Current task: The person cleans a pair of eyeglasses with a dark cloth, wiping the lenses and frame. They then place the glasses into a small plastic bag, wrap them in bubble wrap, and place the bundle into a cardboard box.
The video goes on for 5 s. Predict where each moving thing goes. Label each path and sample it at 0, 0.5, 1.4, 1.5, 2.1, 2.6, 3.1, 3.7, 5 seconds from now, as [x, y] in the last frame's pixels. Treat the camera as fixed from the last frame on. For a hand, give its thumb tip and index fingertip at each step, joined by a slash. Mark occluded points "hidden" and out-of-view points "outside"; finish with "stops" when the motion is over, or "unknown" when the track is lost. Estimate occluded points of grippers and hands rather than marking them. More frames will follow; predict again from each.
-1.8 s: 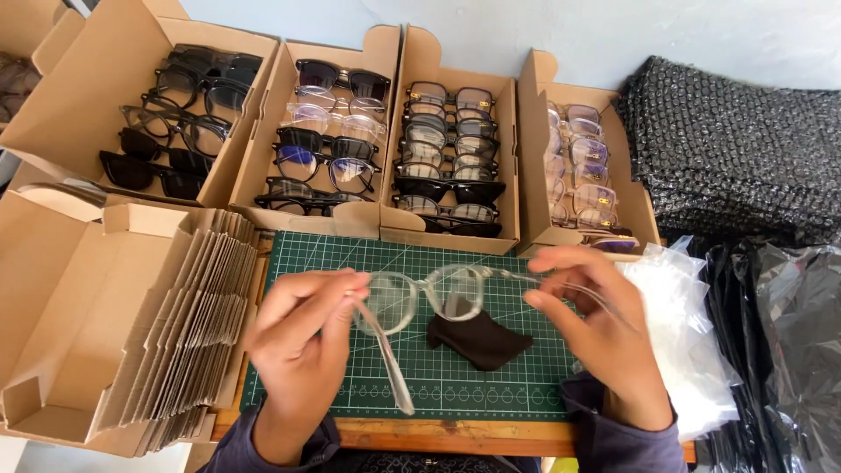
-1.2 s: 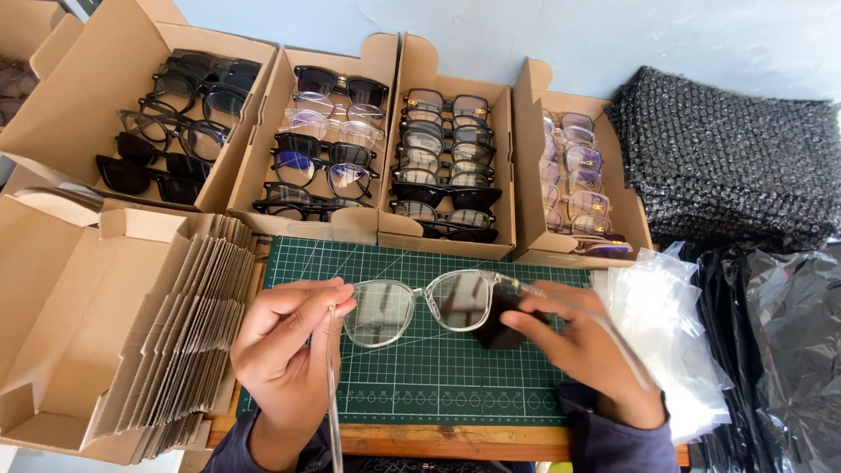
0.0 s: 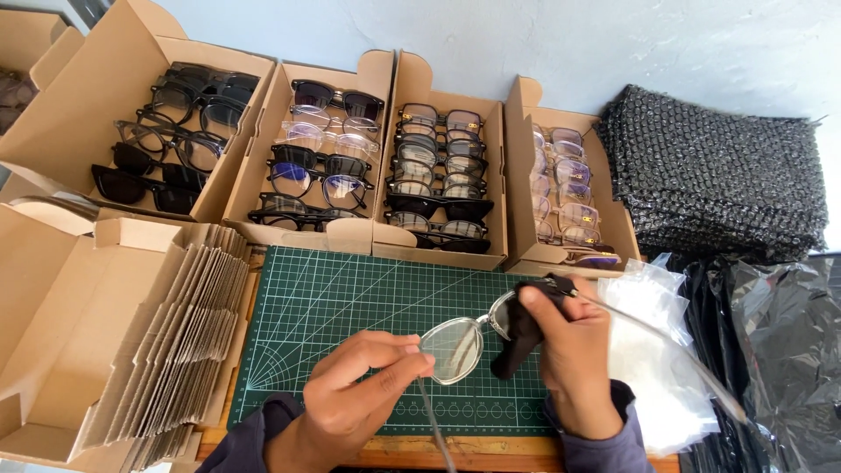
dark cleaning cloth: [526, 326] [515, 314] [528, 309] [512, 312] [517, 322] [530, 306] [526, 310] [534, 313] [543, 309]
left hand: [428, 370]/[425, 354] [408, 362]/[408, 343] [422, 365]/[421, 353] [425, 359]/[413, 347] [427, 366]/[417, 350] [423, 369]/[420, 354] [434, 377]/[436, 365] [436, 384]/[440, 370] [426, 371]/[431, 354]
right hand: [527, 292]/[545, 286] [525, 306]/[505, 290] [541, 297]/[562, 281] [517, 321]/[554, 286] [543, 295]/[572, 283] [517, 323]/[548, 257] [524, 324]/[524, 289] [523, 320]/[540, 287] [547, 299]/[547, 284]

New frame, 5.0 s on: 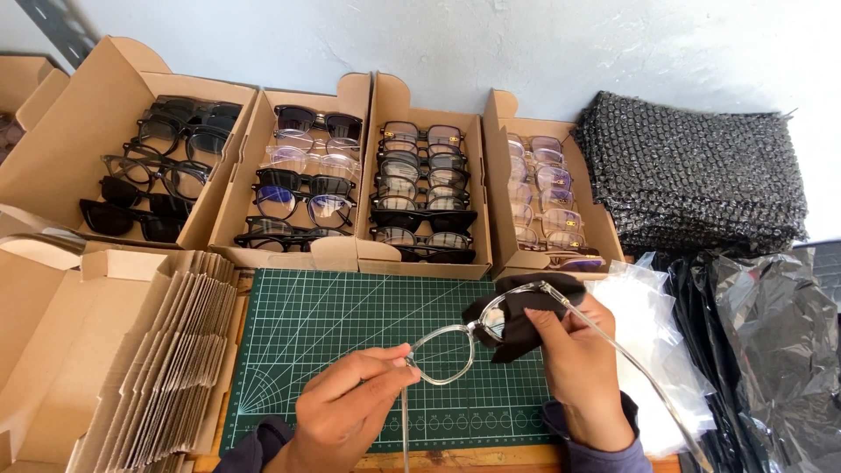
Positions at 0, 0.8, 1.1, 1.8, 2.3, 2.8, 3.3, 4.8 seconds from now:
right hand: [527, 306]/[527, 290] [507, 320]/[518, 302] [524, 307]/[524, 295] [522, 302]/[526, 287] [503, 321]/[504, 308] [507, 320]/[513, 305] [531, 301]/[532, 294] [528, 297]/[526, 285]

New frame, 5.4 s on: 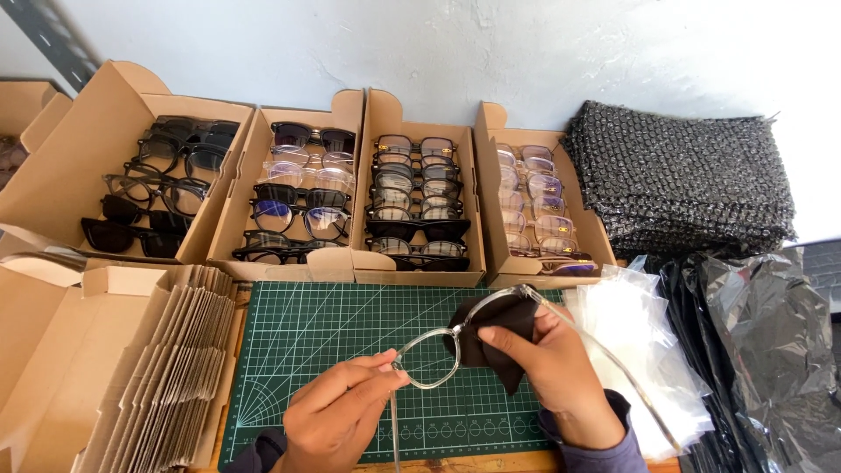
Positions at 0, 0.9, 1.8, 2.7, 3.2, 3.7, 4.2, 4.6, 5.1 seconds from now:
clear-framed eyeglasses: [456, 330] [465, 333] [469, 340] [449, 317] [434, 302] [420, 299] [452, 325] [448, 324] [446, 319]
dark cleaning cloth: [497, 332] [524, 325] [504, 321] [517, 323] [450, 362] [446, 371] [453, 365] stops
left hand: [400, 386]/[403, 373] [408, 395]/[412, 382] [421, 409]/[420, 393] [401, 385]/[400, 372] [401, 376]/[399, 373] [393, 382]/[393, 374] [422, 414]/[424, 399] [429, 425]/[430, 406] [426, 411]/[421, 397]
right hand: [485, 333]/[489, 318] [517, 315]/[521, 307] [488, 329]/[499, 317] [510, 316]/[508, 311] [451, 361]/[427, 341] [459, 363]/[461, 397] [423, 375]/[428, 360] [428, 357]/[436, 366] [440, 363]/[419, 335]

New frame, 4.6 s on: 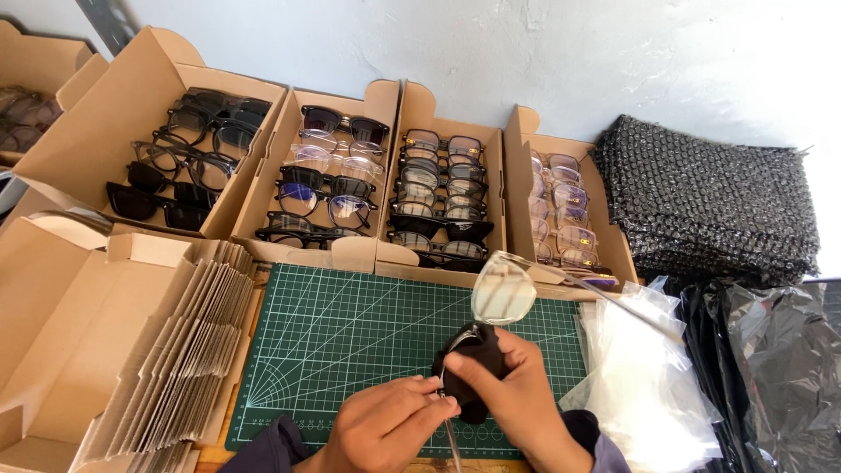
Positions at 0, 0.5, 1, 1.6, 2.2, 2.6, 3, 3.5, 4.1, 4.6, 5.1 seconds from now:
left hand: [451, 425]/[451, 406] [448, 410]/[444, 396] [450, 412]/[449, 402] [450, 402]/[451, 402] [453, 407]/[452, 402] [449, 402]/[449, 398] [450, 407]/[449, 398] [448, 414]/[447, 395] [444, 400]/[444, 396] stops
right hand: [448, 356]/[455, 366] [460, 363]/[440, 333] [447, 373]/[463, 359] [442, 379]/[439, 357] [452, 364]/[453, 348] [444, 372]/[443, 361] [445, 373]/[439, 351] [468, 350]/[465, 347] [451, 366]/[451, 359] [453, 363]/[454, 361] [446, 373]/[442, 365]

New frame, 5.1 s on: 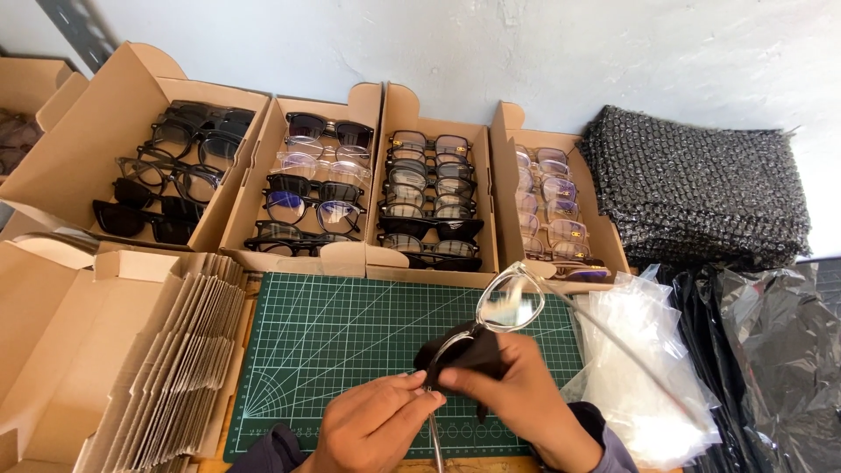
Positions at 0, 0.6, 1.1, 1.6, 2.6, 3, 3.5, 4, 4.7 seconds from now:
clear-framed eyeglasses: [477, 327] [474, 325] [475, 331] [433, 433] [448, 391] [452, 360] [455, 348] [467, 349] [475, 353]
dark cleaning cloth: [463, 359] [457, 361] [468, 367] [473, 459] [538, 348] [530, 355] [516, 344] [508, 344] [510, 328]
left hand: [438, 401]/[436, 399] [442, 407]/[439, 397] [458, 432]/[444, 393] [356, 374]/[393, 324] [334, 410]/[336, 324] [358, 379]/[350, 334] [373, 365]/[371, 333] [388, 365]/[388, 338] [404, 375]/[396, 348]
right hand: [439, 373]/[434, 366] [436, 376]/[434, 366] [453, 365]/[452, 375] [456, 464]/outside [576, 383]/[525, 300] [623, 385]/[504, 296] [507, 342]/[498, 320] [516, 334]/[507, 294] [530, 322]/[547, 272]

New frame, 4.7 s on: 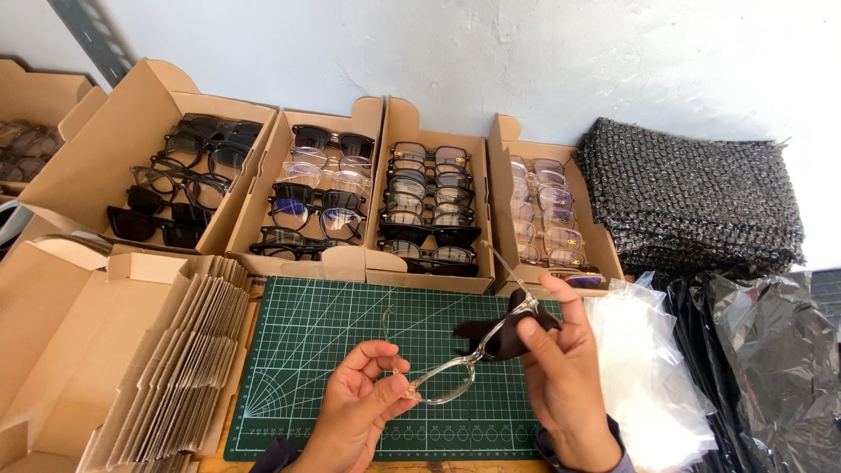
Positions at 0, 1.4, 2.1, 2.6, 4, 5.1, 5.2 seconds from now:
dark cleaning cloth: [506, 331] [495, 346] [504, 344] [517, 349] [516, 343] [526, 347] [523, 346]
left hand: [404, 378]/[396, 352] [398, 378]/[390, 353] [388, 374]/[384, 348] [388, 373]/[383, 347] [379, 370]/[377, 345] [393, 394]/[382, 368] [395, 394]/[382, 368]
right hand: [525, 325]/[542, 277] [508, 349]/[548, 291] [494, 356]/[547, 280] [534, 333]/[569, 290] [522, 332]/[564, 262] [534, 341]/[597, 274] [513, 353]/[585, 272]

